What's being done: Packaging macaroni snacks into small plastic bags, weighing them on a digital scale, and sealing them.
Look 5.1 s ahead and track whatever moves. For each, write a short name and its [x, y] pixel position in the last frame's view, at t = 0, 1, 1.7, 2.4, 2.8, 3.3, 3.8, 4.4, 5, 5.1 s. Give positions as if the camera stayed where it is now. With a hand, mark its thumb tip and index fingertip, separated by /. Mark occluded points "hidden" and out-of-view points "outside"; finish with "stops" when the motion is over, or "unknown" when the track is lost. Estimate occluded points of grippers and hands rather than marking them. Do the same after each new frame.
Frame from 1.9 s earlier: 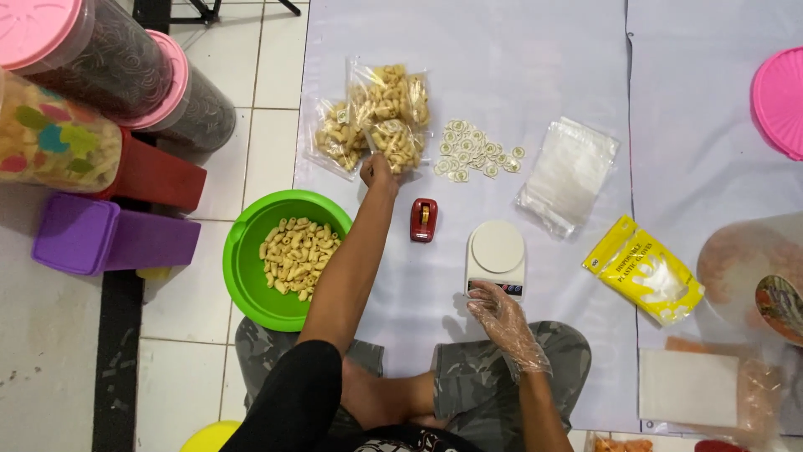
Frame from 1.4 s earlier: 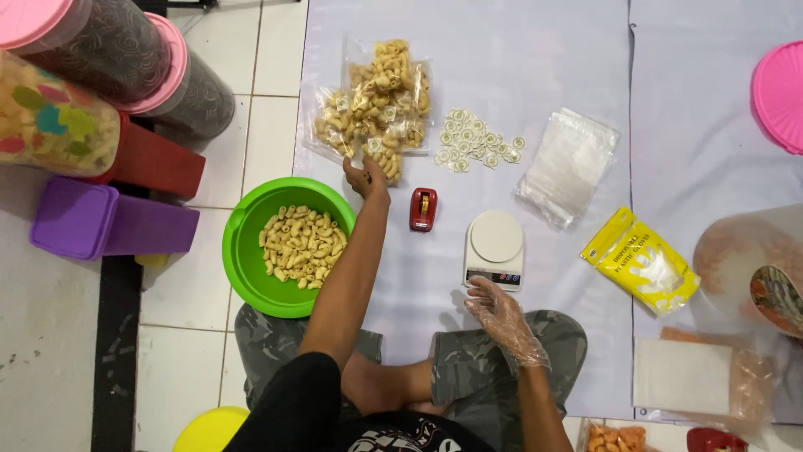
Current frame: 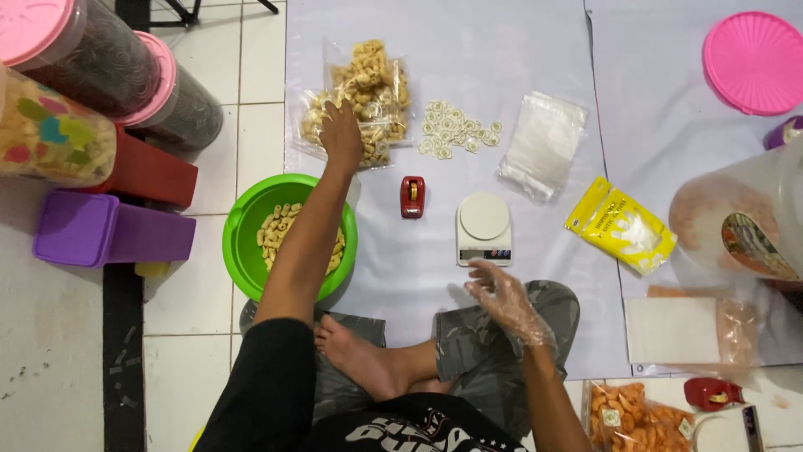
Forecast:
small clear plastic bag: [543, 143] [538, 137] [493, 214] [476, 244] [461, 241] [439, 228] [401, 148] [408, 165] [408, 164] [411, 172]
small round label: hidden hidden hidden hidden hidden hidden hidden [453, 140] [447, 173] [443, 182]
left hand: [350, 129]/[343, 104] [395, 276]/[397, 265] [489, 241]/[466, 218] [453, 242]/[459, 225] [444, 257]/[450, 229] [410, 219]/[409, 221] [397, 179]/[396, 174] [410, 183]/[409, 176] [428, 184]/[422, 167] [433, 190]/[426, 172]
right hand: [468, 287]/[470, 264] [533, 154]/[531, 161] [489, 184]/[487, 219] [473, 229]/[481, 245] [469, 231]/[483, 252] [464, 241]/[481, 253] [465, 142]/[467, 139] [448, 136]/[457, 137] [450, 178]/[456, 174] [444, 183]/[452, 184]

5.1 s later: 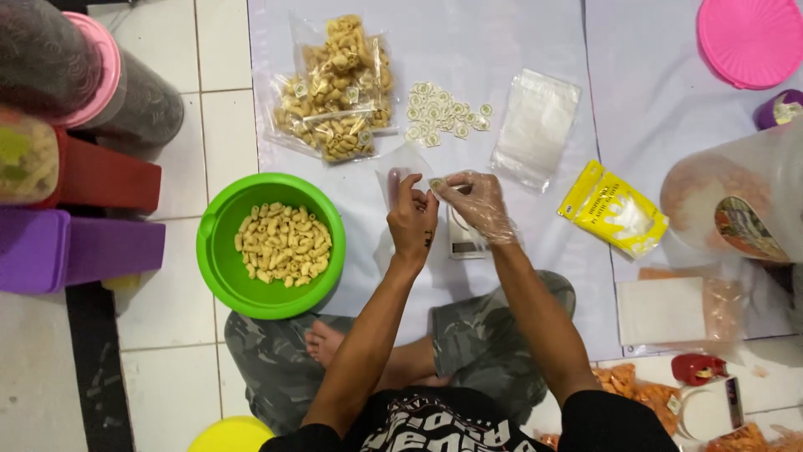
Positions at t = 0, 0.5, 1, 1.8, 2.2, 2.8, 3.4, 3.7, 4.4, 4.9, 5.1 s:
small clear plastic bag: [404, 178] [405, 219] [392, 234] [241, 242] [247, 231] [263, 233] [270, 250] [276, 249] [271, 237] [264, 235] [260, 233]
left hand: [426, 195]/[419, 177] [444, 245]/[437, 240] [384, 261]/[363, 239] [241, 261]/[224, 239] [257, 251]/[245, 243] [238, 247]/[245, 248] [248, 257]/[257, 242] [251, 275]/[244, 276] [257, 253]/[260, 246] [261, 253]/[265, 248] [265, 254]/[268, 247]
right hand: [438, 186]/[446, 186] [430, 233]/[431, 216] [428, 248]/[401, 227] [267, 266]/[284, 222] [300, 241]/[306, 226] [289, 225]/[287, 211] [261, 239]/[277, 224] [283, 220]/[292, 208] [279, 208]/[288, 197] [300, 266]/[295, 230] [312, 253]/[312, 236]

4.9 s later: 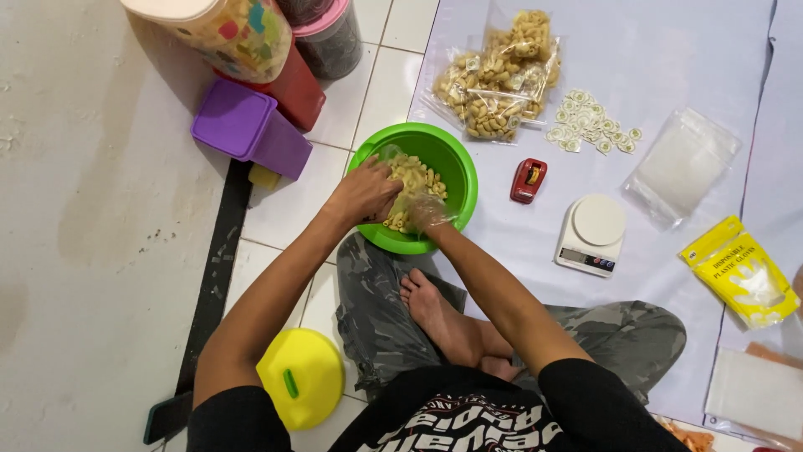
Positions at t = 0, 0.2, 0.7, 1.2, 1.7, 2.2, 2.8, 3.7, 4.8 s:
small clear plastic bag: [399, 176] [397, 173] [399, 175] [394, 174] [387, 171] [393, 168] [408, 172] [392, 186] [383, 200]
handful of macaroni snacks: hidden [417, 201] [415, 169] [399, 168] hidden hidden hidden hidden hidden
handful of macaroni snacks: hidden hidden hidden hidden hidden [415, 179] [414, 160] hidden hidden
left hand: [391, 190]/[394, 188] [395, 192]/[398, 188] [405, 196]/[404, 190] [392, 192]/[392, 191] [381, 187]/[380, 185] [386, 190]/[386, 188] [399, 194]/[399, 191] [373, 176]/[377, 175] [357, 198]/[350, 174]
right hand: [405, 220]/[409, 188] [417, 212]/[420, 199] [407, 175]/[405, 161] [405, 172]/[389, 155] [400, 234]/[401, 184] [407, 207]/[412, 193] [404, 156]/[403, 143] [436, 144]/[428, 141] [413, 213]/[411, 198]

